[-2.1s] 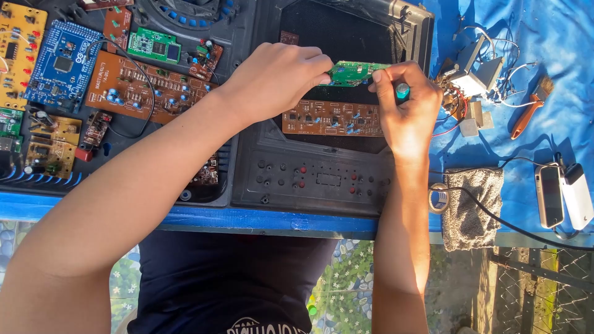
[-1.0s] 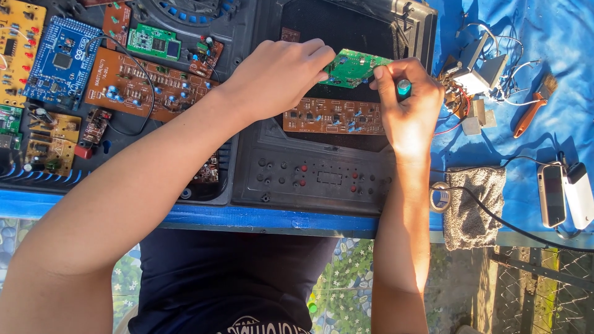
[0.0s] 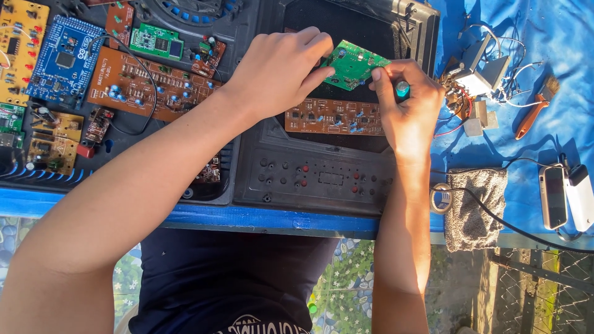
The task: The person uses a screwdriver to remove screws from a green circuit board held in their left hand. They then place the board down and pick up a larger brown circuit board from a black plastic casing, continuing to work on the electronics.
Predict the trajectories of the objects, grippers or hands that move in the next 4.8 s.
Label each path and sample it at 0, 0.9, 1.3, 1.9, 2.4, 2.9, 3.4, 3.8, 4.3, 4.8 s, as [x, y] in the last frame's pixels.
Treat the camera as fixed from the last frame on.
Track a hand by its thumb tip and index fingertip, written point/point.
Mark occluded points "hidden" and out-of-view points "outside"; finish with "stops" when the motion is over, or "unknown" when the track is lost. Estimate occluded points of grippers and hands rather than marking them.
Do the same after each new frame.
right hand: [377, 67]/[379, 76] [374, 70]/[378, 76] [375, 71]/[379, 64] [372, 70]/[376, 71] [372, 71]/[375, 74] [367, 74]/[372, 84] [365, 76]/[369, 86] [367, 76]/[370, 83] [369, 75]/[371, 81] [371, 73]/[372, 81]

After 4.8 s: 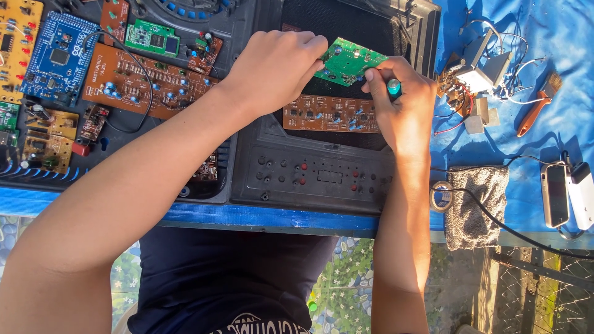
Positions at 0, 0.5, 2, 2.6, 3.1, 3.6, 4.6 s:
green square circuit board: [348, 62] [350, 61] [348, 62] [349, 63] [349, 64] [348, 77] [344, 63]
left hand: [320, 63]/[313, 58] [323, 72]/[324, 43] [324, 72]/[324, 46] [324, 73]/[327, 44] [324, 69]/[335, 36] [327, 67]/[322, 56] [325, 78]/[328, 37]
right hand: [369, 68]/[370, 77] [345, 88]/[372, 45] [337, 98]/[371, 41] [339, 96]/[368, 44] [342, 94]/[376, 38] [344, 93]/[374, 42] [339, 97]/[361, 62]

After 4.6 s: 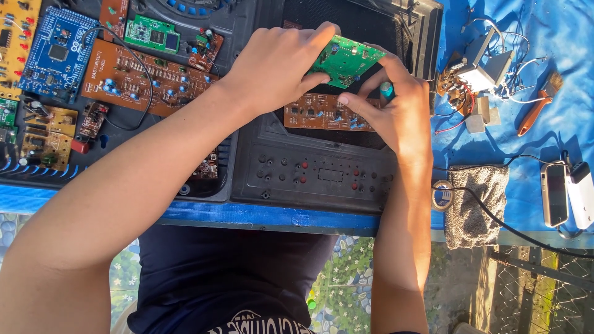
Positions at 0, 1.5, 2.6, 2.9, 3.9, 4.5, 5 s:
green square circuit board: [345, 61] [343, 64] [345, 65] [347, 66] [348, 75] [344, 86] [351, 94]
teal-handled screwdriver: [386, 91] [390, 91] [390, 91] [388, 91] [392, 95] [387, 98] [385, 105]
left hand: [326, 76]/[329, 35] [331, 80]/[348, 13] [331, 79]/[327, 46] [335, 72]/[322, 51] [341, 57]/[349, 30] [339, 49]/[341, 42] [348, 55]/[334, 57]
right hand: [340, 96]/[363, 61] [339, 97]/[369, 41] [353, 81]/[367, 57] [363, 74]/[367, 86] [372, 75]/[371, 93] [368, 81]/[368, 96] [368, 88]/[374, 105]

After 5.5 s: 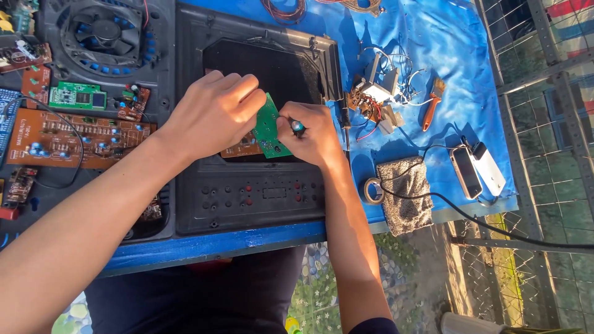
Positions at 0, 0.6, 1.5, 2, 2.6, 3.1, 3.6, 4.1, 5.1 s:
green square circuit board: [269, 128] [272, 127] [292, 58] [280, 66] [275, 74] [276, 71] [268, 84] [269, 90] [271, 79]
teal-handled screwdriver: [298, 128] [299, 126] [336, 109] [325, 109] [318, 113] [324, 110] [321, 124] [314, 111] [320, 110]
left hand: [253, 99]/[249, 107] [259, 98]/[250, 107] [262, 89]/[245, 44] [265, 89]/[244, 44] [238, 71]/[234, 60] [242, 68]/[238, 59] [240, 66]/[250, 56] [267, 122]/[258, 51] [256, 98]/[252, 52]
right hand: [281, 113]/[284, 130] [281, 110]/[286, 129] [315, 88]/[318, 108] [300, 92]/[304, 102] [301, 99]/[300, 102] [296, 91]/[307, 105] [293, 96]/[291, 88] [268, 121]/[293, 67] [295, 93]/[301, 75]

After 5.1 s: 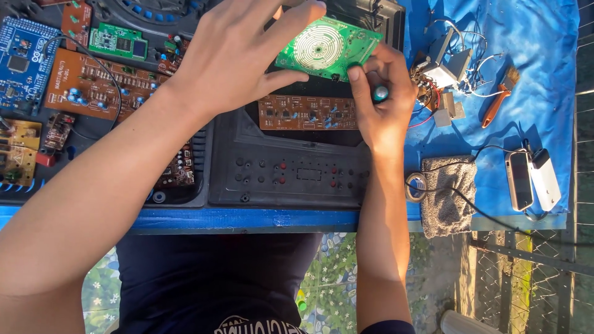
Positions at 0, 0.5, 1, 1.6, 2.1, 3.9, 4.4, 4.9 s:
green square circuit board: [327, 48] [325, 68] [326, 57] [307, 52] [320, 51] [322, 63] [319, 62] [324, 67]
teal-handled screwdriver: [380, 94] [362, 104] [370, 85] [423, 71] hidden [357, 13] [353, 20] [352, 44]
left hand: [305, 69]/[314, 12] [320, 53]/[303, 52] [307, 34]/[290, 48] [286, 29]/[288, 20] [293, 68]/[321, 43] [301, 81]/[320, 63] [294, 78]/[318, 60] [297, 82]/[319, 66]
right hand: [354, 70]/[364, 47] [331, 79]/[334, 68] [342, 66]/[343, 58] [416, 52]/[413, 48] [426, 58]/[410, 48] outside outside outside/[410, 18]

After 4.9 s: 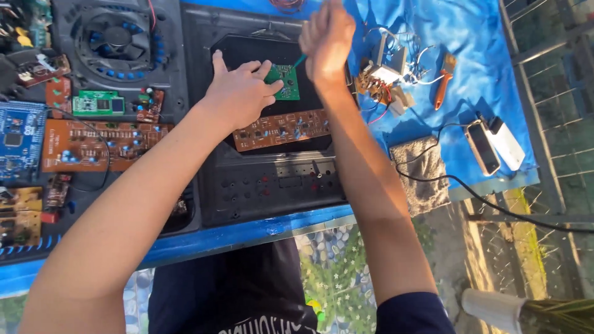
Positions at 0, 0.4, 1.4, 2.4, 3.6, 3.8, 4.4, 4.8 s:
teal-handled screwdriver: [301, 59] [299, 58] [335, 90] [313, 69] [361, 86] [354, 92] [362, 83] [362, 82]
left hand: [263, 99]/[279, 83] [264, 103]/[283, 84] [274, 81]/[277, 64] [272, 78]/[286, 57] [279, 85]/[286, 69] stops
right hand: outside/[342, 30] outside/[331, 32] [373, 58]/[361, 80] [312, 52]/[315, 82] [406, 72]/[381, 95] [391, 87]/[367, 108] [413, 61]/[390, 74] [412, 57]/[389, 71]

